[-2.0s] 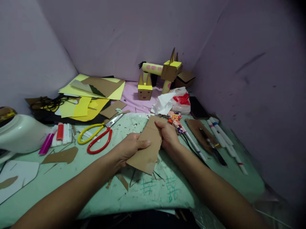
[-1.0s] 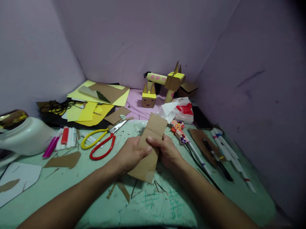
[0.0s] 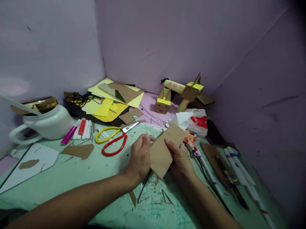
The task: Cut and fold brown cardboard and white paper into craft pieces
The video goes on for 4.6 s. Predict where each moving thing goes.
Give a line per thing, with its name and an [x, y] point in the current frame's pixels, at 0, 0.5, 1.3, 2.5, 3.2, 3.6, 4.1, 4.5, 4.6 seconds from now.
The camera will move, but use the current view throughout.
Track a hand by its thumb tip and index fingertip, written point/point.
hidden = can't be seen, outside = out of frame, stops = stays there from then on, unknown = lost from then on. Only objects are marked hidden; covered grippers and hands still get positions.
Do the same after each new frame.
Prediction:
scissors with red and yellow handles: [119, 133] [119, 133] [119, 133] [131, 134] [147, 134] [138, 131] [150, 146] [146, 149] [149, 148]
creased cardboard strip with white back: [166, 149] [169, 152] [175, 155] [176, 155] [186, 178] [166, 145] [226, 162] [227, 127] [229, 126]
left hand: [152, 135]/[155, 142] [167, 159]/[167, 158] [162, 155]/[159, 160] [148, 126]/[140, 120] [164, 149]/[160, 133] [152, 137]/[147, 125] [162, 148]/[160, 139] [163, 146]/[163, 144] [161, 148]/[163, 143]
right hand: [165, 139]/[168, 136] [174, 136]/[171, 134] [190, 133]/[183, 131] [193, 134]/[184, 129] [161, 157]/[167, 159] [169, 137]/[169, 126] [187, 149]/[174, 134] [188, 147]/[187, 144] [193, 145]/[192, 140]

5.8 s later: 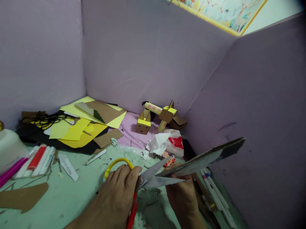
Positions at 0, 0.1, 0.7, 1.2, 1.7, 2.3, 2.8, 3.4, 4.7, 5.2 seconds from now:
scissors with red and yellow handles: [139, 184] [138, 184] [137, 184] [136, 185] [129, 172] [130, 179] [139, 186] stops
creased cardboard strip with white back: [201, 157] [201, 158] [202, 159] [201, 156] [218, 177] [250, 199] [200, 156] [195, 155] [197, 155] [198, 156]
plain brown cardboard strip with printed back: [203, 161] [203, 161] [204, 163] [203, 161] hidden hidden [202, 160] [197, 160] [199, 160] [200, 161]
left hand: [127, 193]/[141, 170] [126, 192]/[140, 170] [124, 188]/[139, 170] [122, 187]/[138, 170] [123, 173]/[135, 161] [129, 180]/[139, 168] [128, 190]/[142, 169] [130, 192]/[143, 169] [130, 189]/[143, 171] [125, 187]/[139, 174]
right hand: [167, 175]/[172, 168] [167, 176]/[171, 170] [164, 176]/[172, 171] [168, 174]/[168, 167] [197, 184]/[186, 186] [215, 213]/[197, 205] [174, 173]/[173, 165] [169, 175]/[170, 164] [168, 175]/[172, 165] [166, 175]/[169, 167]

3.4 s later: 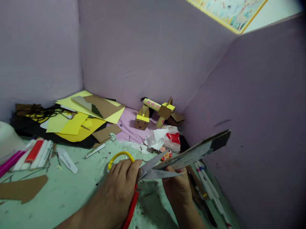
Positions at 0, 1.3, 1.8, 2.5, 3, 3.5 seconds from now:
scissors with red and yellow handles: [138, 176] [137, 177] [137, 177] [136, 175] [135, 175] [131, 171]
creased cardboard strip with white back: [192, 148] [194, 149] [195, 149] [194, 147] [192, 146] [185, 148]
plain brown cardboard strip with printed back: [194, 153] [196, 153] [196, 154] [194, 155] [192, 155] [185, 156]
left hand: [129, 184]/[142, 162] [129, 181]/[142, 164] [124, 179]/[138, 166] [120, 178]/[136, 163] [122, 177]/[135, 164] [121, 171]/[132, 166]

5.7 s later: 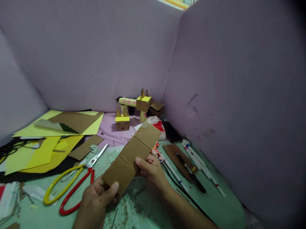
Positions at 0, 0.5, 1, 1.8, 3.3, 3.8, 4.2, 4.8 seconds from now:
scissors with red and yellow handles: [84, 173] [84, 173] [84, 173] [84, 173] [88, 170] [82, 169] [94, 187] [100, 190]
creased cardboard strip with white back: [132, 158] [139, 166] [136, 169] [137, 165] [131, 154] stops
plain brown cardboard strip with printed back: hidden hidden hidden hidden [142, 164] [144, 161] [147, 160] [136, 173]
left hand: [124, 181]/[118, 179] [128, 191]/[124, 196] [124, 183]/[120, 194] [121, 177]/[120, 185] [91, 172]/[95, 169] [78, 177]/[83, 161] [104, 173]/[105, 168] [117, 186]/[113, 176]
right hand: [136, 158]/[134, 156] [144, 152]/[145, 143] [134, 161]/[136, 147] [129, 168]/[132, 155] [134, 165]/[139, 148] [136, 162]/[142, 148] [138, 161]/[146, 146] [131, 168]/[131, 156]

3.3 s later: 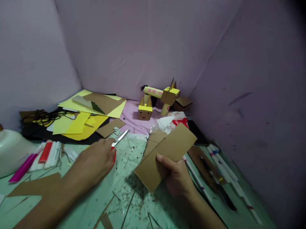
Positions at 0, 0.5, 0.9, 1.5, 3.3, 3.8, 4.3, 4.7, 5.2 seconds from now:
scissors with red and yellow handles: [111, 148] [105, 145] [116, 163] [122, 168] hidden [133, 170] [134, 169] [115, 160] [102, 151]
plain brown cardboard strip with printed back: [166, 156] [168, 154] [172, 154] [160, 164] [191, 150] [191, 150] [192, 151] [168, 156] [132, 137]
left hand: [116, 150]/[117, 148] [103, 151]/[108, 138] [129, 154]/[128, 150] [142, 170]/[136, 160] unknown
right hand: [159, 155]/[163, 140] [160, 153]/[166, 140] [164, 152]/[170, 139] [156, 157]/[153, 145] [177, 148]/[174, 140] [177, 150]/[176, 140] [177, 149]/[178, 141] [165, 149]/[166, 141] [164, 144]/[165, 154]

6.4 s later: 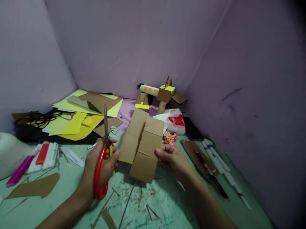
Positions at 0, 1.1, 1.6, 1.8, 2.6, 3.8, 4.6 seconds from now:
scissors with red and yellow handles: [105, 154] [111, 160] [105, 156] [106, 157] [117, 164] [131, 179] [104, 152]
creased cardboard strip with white back: [148, 149] [153, 155] [145, 156] [145, 157] [149, 159] [157, 155] [159, 148]
plain brown cardboard strip with printed back: [132, 135] [139, 140] [132, 144] [134, 142] [142, 142] [150, 139] [152, 138]
left hand: [123, 149]/[116, 142] [126, 154]/[119, 147] [122, 149]/[114, 144] [124, 151]/[115, 144] [134, 159]/[126, 151] [142, 178]/[143, 167] [108, 151]/[108, 144]
right hand: [154, 149]/[161, 156] [151, 151]/[160, 156] [149, 147]/[154, 141] [145, 152]/[154, 143] [150, 144]/[152, 141] [160, 140]/[159, 138] [159, 138]/[159, 136]

